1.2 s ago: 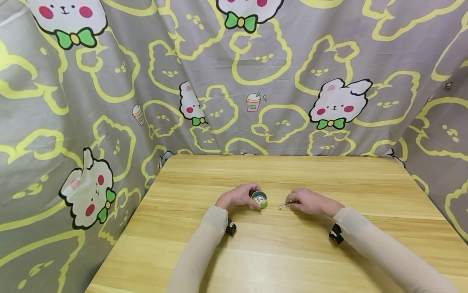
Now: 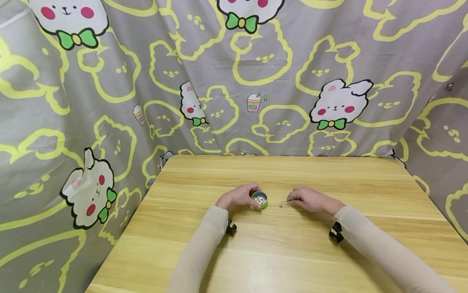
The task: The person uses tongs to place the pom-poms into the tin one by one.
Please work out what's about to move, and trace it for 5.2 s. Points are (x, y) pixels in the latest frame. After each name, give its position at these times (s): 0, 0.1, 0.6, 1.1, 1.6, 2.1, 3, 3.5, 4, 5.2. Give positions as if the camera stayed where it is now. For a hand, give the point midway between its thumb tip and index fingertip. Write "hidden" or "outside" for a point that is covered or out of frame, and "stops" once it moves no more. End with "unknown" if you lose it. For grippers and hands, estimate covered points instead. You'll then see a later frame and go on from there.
small metal tongs: (291, 200) (291, 199) (292, 193) (290, 188) (286, 186) (280, 188) (272, 192) (271, 192) (271, 191) (294, 189)
small pale pink pom-pom: (281, 204) (281, 203) (282, 196) (281, 192) (276, 190) (270, 191) (263, 195) (262, 196) hidden hidden
right hand: (290, 205) (291, 203) (292, 196) (291, 190) (286, 189) (280, 190) (272, 194) (272, 194) (272, 194) (295, 193)

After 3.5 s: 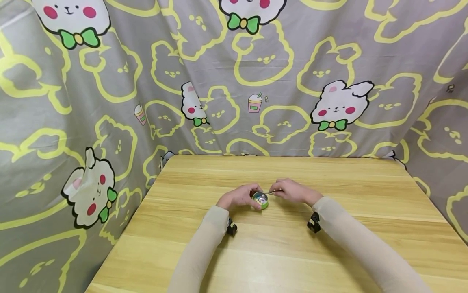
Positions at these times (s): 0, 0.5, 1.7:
small metal tongs: (272, 193) (272, 192) (295, 190)
right hand: (272, 195) (273, 194) (296, 193)

